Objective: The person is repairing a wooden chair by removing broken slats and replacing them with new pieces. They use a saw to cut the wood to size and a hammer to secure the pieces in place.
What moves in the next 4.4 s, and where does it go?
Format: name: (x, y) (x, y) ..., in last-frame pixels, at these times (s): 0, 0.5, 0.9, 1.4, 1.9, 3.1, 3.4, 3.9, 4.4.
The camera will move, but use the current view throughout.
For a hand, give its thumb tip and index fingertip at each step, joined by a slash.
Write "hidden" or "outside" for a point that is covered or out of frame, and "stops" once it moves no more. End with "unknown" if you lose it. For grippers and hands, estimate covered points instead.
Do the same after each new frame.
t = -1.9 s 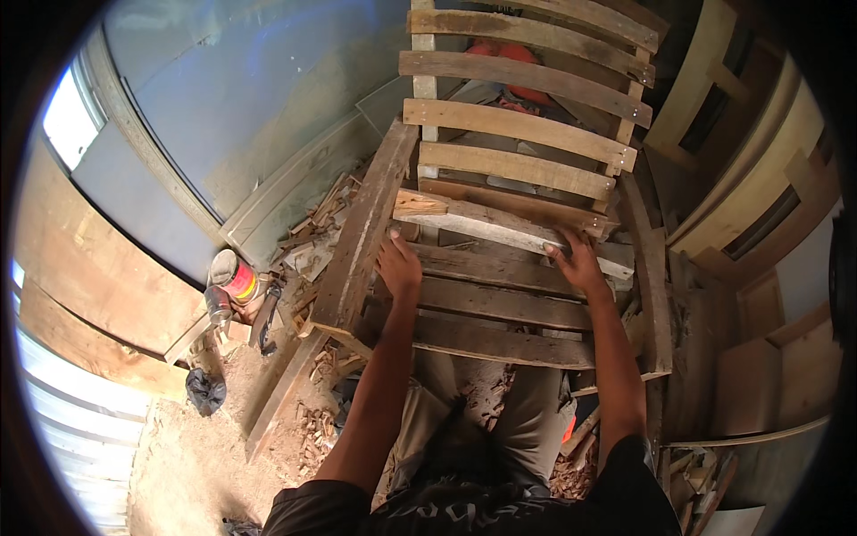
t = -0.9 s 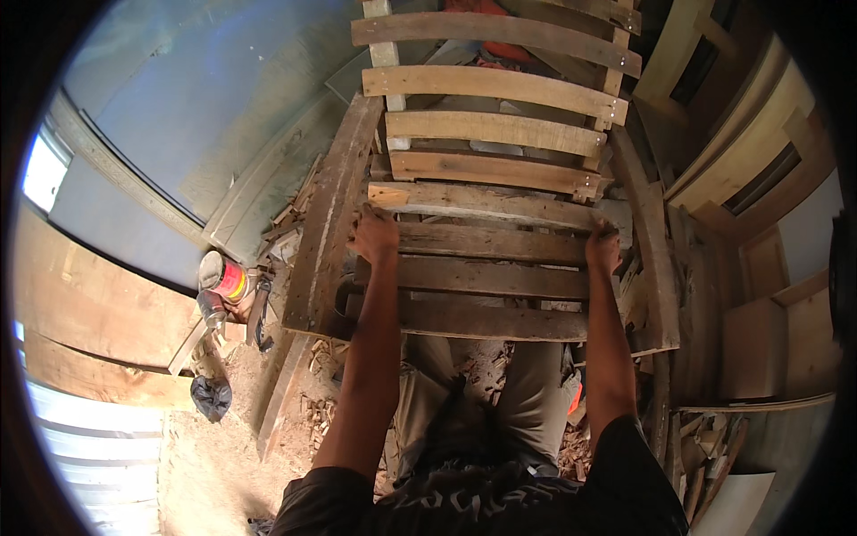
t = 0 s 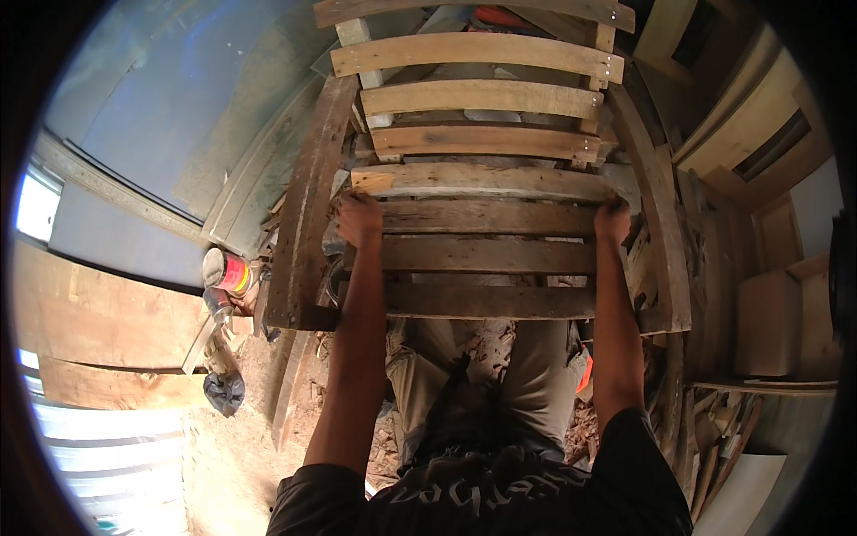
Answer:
loose pale wooden slat: (485, 178) (484, 179) (486, 180) (490, 181) (491, 179) (524, 192) (524, 192) (524, 192) (496, 181)
long blade with wooden handle: hidden hidden hidden hidden hidden (640, 375) (640, 375) (624, 348) (637, 411)
left hand: (359, 191)/(350, 198) (358, 191)/(349, 190) (356, 188)/(346, 194) (360, 187)/(350, 191) (355, 187)/(346, 188) (512, 275)/(510, 257) (535, 300)/(538, 284) (526, 225)/(522, 202) (563, 194)/(548, 160)
right hand: (611, 195)/(618, 198) (613, 194)/(617, 202) (626, 208)/(626, 207) (634, 203)/(627, 204) (642, 200)/(621, 208) (602, 388)/(596, 395) (568, 378)/(588, 373) (587, 383)/(597, 373) (597, 464)/(595, 466)

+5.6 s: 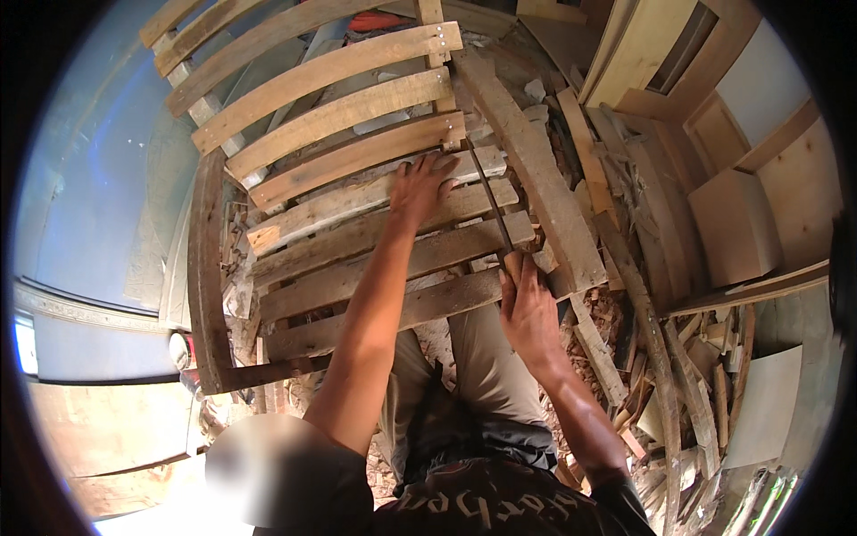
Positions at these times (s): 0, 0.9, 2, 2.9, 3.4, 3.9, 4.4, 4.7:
long blade with wooden handle: (497, 217) (528, 201) (533, 191) (516, 192) (493, 188) (495, 197) (490, 196) (488, 198)
right hand: (508, 278)/(527, 253) (495, 273)/(510, 231) (496, 256)/(509, 213) (496, 253)/(506, 214) (506, 243)/(510, 210) stops

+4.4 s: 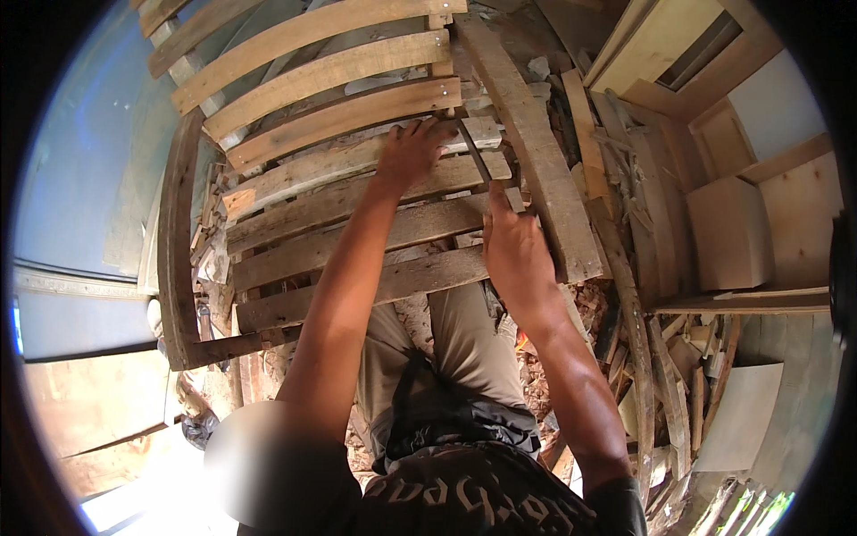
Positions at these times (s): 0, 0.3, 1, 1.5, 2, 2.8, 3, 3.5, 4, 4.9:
long blade with wooden handle: (483, 170) (483, 171) (482, 174) (482, 192) (487, 212) (404, 262) (393, 266) (362, 283) (267, 261) (243, 254)
left hand: (438, 152)/(446, 133) (437, 150)/(445, 132) (442, 149)/(444, 133) (442, 153)/(444, 135) (447, 148)/(453, 130) (283, 251)/(287, 245) (240, 328)/(265, 326) (167, 291)/(176, 278) (234, 198)/(237, 192) (250, 197)/(248, 189)
right hand: (493, 220)/(500, 184) (496, 222)/(502, 186) (491, 235)/(502, 201) (494, 247)/(505, 211) (505, 272)/(513, 239) (434, 324)/(446, 292) (426, 327)/(437, 296) (385, 353)/(401, 320) (289, 323)/(293, 293) (259, 314)/(260, 291)

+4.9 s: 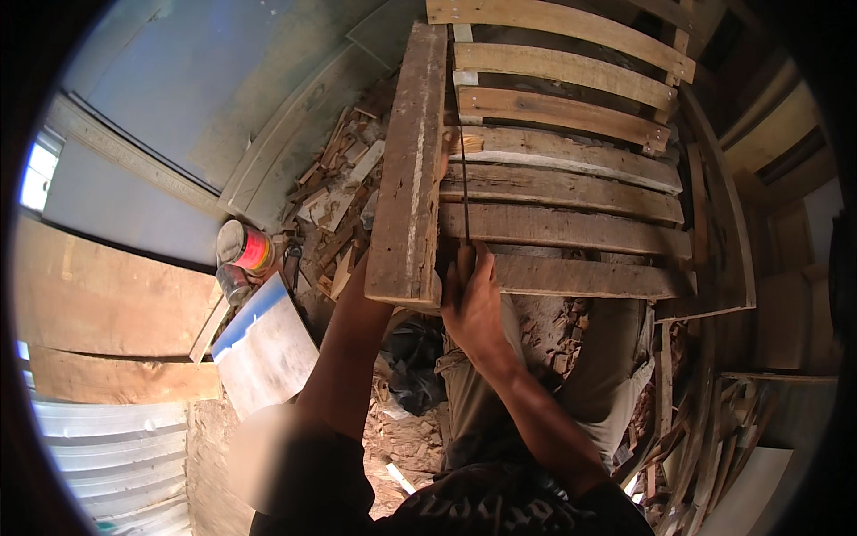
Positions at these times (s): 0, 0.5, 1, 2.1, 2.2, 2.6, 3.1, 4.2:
long blade with wooden handle: (465, 194) (463, 176) (458, 179) (473, 187) (477, 181) (464, 179) (460, 180) (545, 250)
left hand: (439, 146)/(430, 139) (443, 143)/(431, 134) (446, 141)/(431, 131) (452, 140)/(435, 133) (452, 140)/(435, 131) (442, 135)/(422, 125) (442, 136)/(422, 123) (433, 138)/(406, 134)
right hand: (455, 267)/(472, 242) (454, 261)/(475, 218) (449, 257)/(477, 216) (459, 253)/(472, 217) (459, 248)/(472, 211) (453, 257)/(464, 220) (446, 254)/(455, 218) (539, 328)/(559, 292)

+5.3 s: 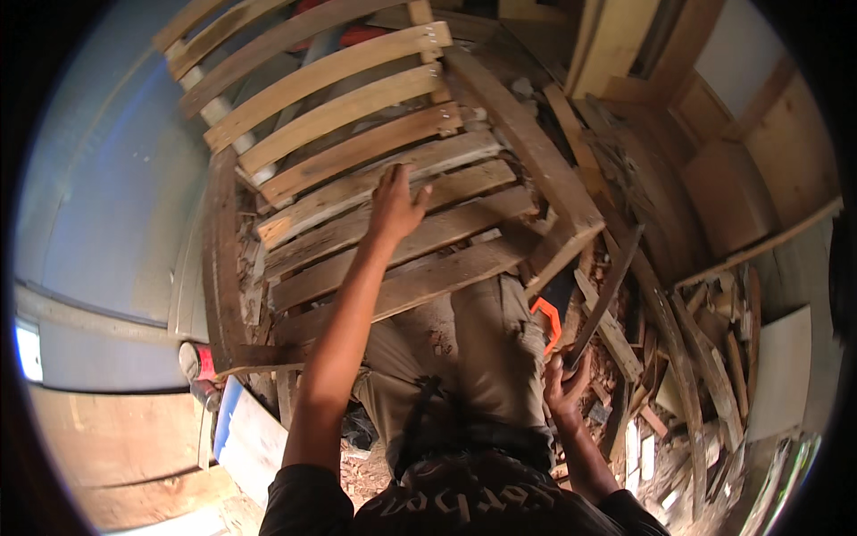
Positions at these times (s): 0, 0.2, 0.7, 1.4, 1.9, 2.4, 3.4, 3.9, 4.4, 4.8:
loose pale wooden slat: (375, 180) (382, 179) (385, 180) (383, 151) (330, 126) (528, 296) (529, 306) (476, 273) (387, 254) (363, 260)
long blade with wooden handle: (603, 301) (611, 295) (622, 303) (616, 320) stops
left hand: (422, 187)/(406, 166) (411, 182)/(393, 155) (402, 170)/(385, 140) (363, 164)/(355, 132) (308, 180)/(270, 145) (507, 323)/(508, 260) (230, 380)/(229, 359) (222, 383)/(192, 364) (393, 274)/(366, 212) (364, 284)/(325, 219)
right hand: (551, 358)/(560, 351) (576, 332)/(588, 328) (599, 326)/(617, 319) (625, 281)/(649, 269) (594, 281)/(607, 264) (559, 281)/(560, 266) (627, 262)/(601, 244) (593, 207)/(560, 193) (544, 172)/(522, 163) (491, 191)/(476, 184)

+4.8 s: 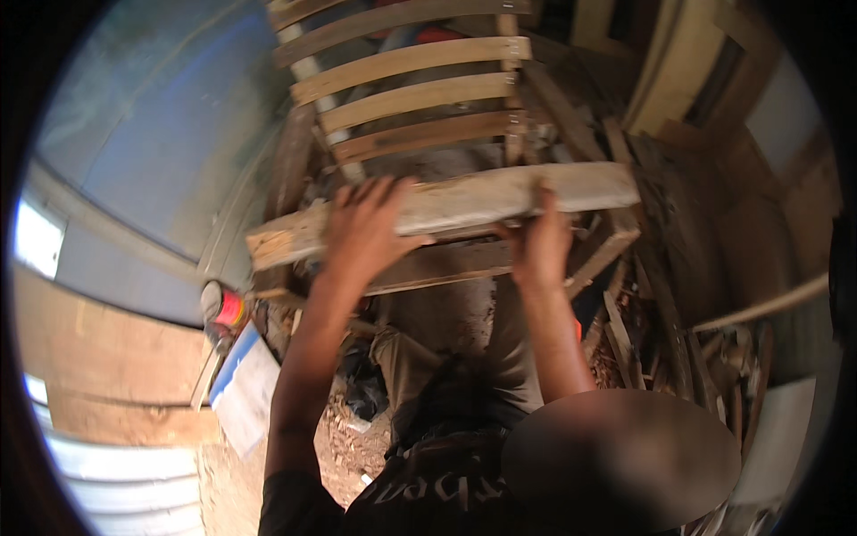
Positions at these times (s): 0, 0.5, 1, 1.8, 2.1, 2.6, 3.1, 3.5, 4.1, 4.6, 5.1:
loose pale wooden slat: (445, 205) (488, 195) (538, 201) (476, 200) (500, 199) (500, 215) (486, 214) (481, 212) (476, 215) (470, 215) (464, 233)
hand saw with orange handle: (589, 308) (589, 308) (594, 302) (585, 303) (661, 308) (614, 230) (608, 238) (606, 245) (603, 248) (617, 296) (620, 305)
left hand: (428, 240)/(410, 174) (470, 235)/(443, 168) (530, 273)/(553, 226) (546, 186)/(517, 170) (546, 191)/(517, 176) (546, 209)/(527, 183) (567, 204)/(556, 197) (567, 195)/(552, 198) (570, 201)/(549, 205) (565, 195)/(548, 201) (547, 190)/(526, 212)
right hand: (554, 185)/(541, 180) (539, 184)/(516, 184) (584, 342)/(576, 338) (555, 338)/(565, 332) (647, 367)/(632, 374) (631, 351)/(629, 348) (643, 319)/(643, 331) (642, 332)/(640, 351) (635, 348)/(640, 360) (653, 398)/(655, 413) (676, 424)/(647, 436)

